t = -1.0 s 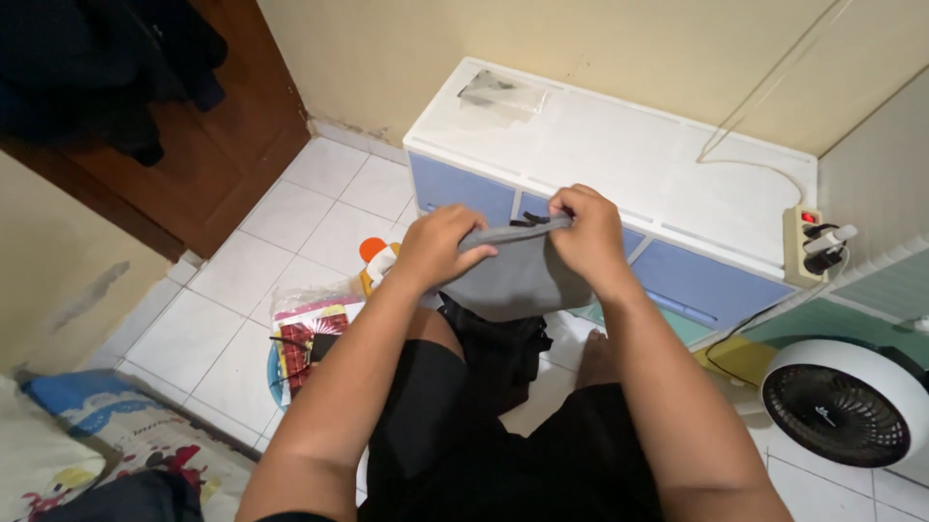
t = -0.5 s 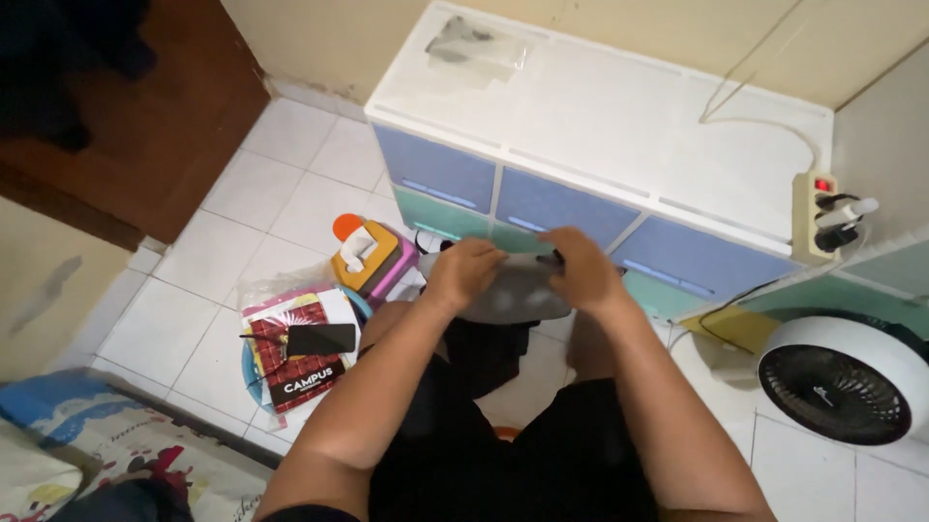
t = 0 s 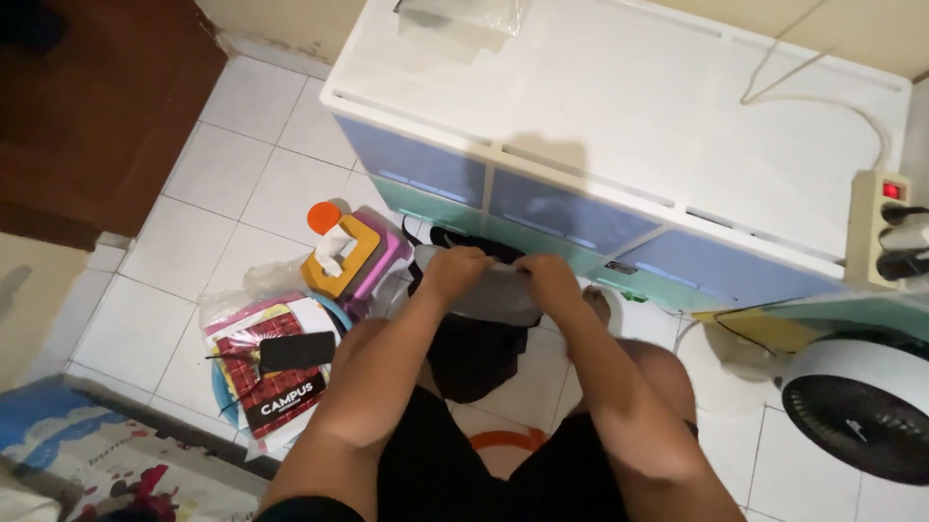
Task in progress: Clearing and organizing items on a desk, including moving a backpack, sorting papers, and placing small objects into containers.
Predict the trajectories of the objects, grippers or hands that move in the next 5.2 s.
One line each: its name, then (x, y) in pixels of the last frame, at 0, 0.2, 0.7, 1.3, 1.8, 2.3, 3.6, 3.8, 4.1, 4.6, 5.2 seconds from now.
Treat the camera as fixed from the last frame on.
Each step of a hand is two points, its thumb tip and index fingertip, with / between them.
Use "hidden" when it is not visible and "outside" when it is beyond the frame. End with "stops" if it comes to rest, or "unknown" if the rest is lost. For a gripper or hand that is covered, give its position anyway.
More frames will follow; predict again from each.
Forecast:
grey laptop sleeve: (491, 291) (491, 288) (491, 251) stops
clear plastic bag with black print: (462, 15) (462, 15) (462, 15) (462, 15) (462, 15) (471, 52) (545, 357) (539, 354) (528, 357) (516, 341) (511, 307)
left hand: (483, 264)/(485, 266) (489, 256)/(487, 258) (503, 237)/(513, 209) (481, 71)/(458, 19) (482, 70)/(458, 35) (463, 107)/(462, 93) (461, 352)/(474, 291) (465, 329)/(471, 304) (468, 320)/(467, 307) (478, 315)/(476, 282) (496, 328)/(485, 281)
right hand: (528, 273)/(512, 265) (528, 272)/(513, 262) (532, 224)/(524, 204) (499, 81)/(515, 43) (483, 61)/(496, 33) (511, 121)/(511, 100) (662, 289)/(668, 284) (646, 302)/(652, 298) (616, 382)/(620, 296) (484, 422)/(519, 326) (575, 338)/(522, 324)

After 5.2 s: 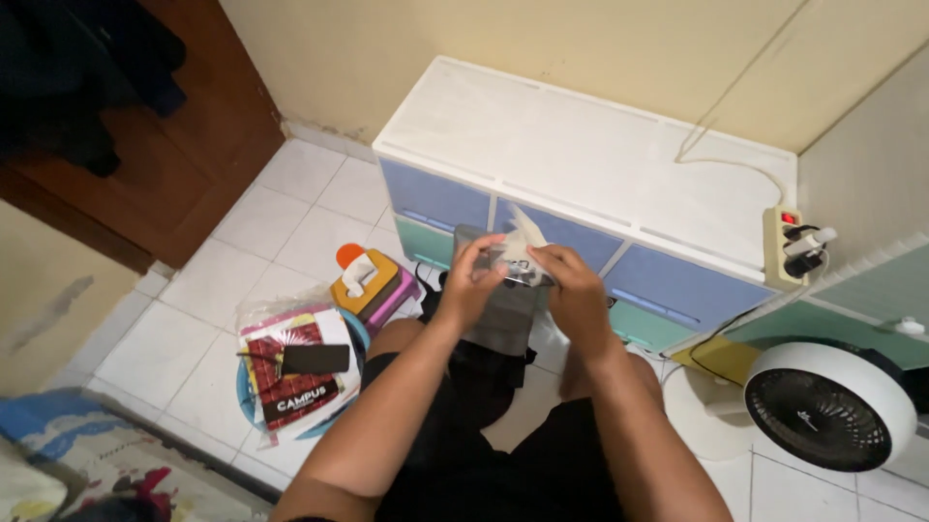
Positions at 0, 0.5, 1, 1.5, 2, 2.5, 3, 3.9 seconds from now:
clear plastic bag with black print: (517, 258) (387, 288) (299, 368) (290, 355) (298, 357) stops
white tissue sheet: (359, 273) (359, 273) (359, 273) (359, 273) (359, 273) (357, 270) (367, 252) (441, 183)
left hand: (506, 269)/(499, 237) (379, 293)/(365, 271) (267, 354)/(249, 342) (301, 331)/(269, 316) (360, 283)/(340, 268) (366, 290)/(359, 292) (336, 260)/(344, 254) (428, 194)/(418, 184)
right hand: (562, 268)/(526, 252) (422, 272)/(383, 264) (319, 338)/(296, 315) (324, 337)/(304, 306) (370, 280)/(365, 259) (378, 292)/(367, 272) (386, 249)/(378, 239) (443, 186)/(455, 190)

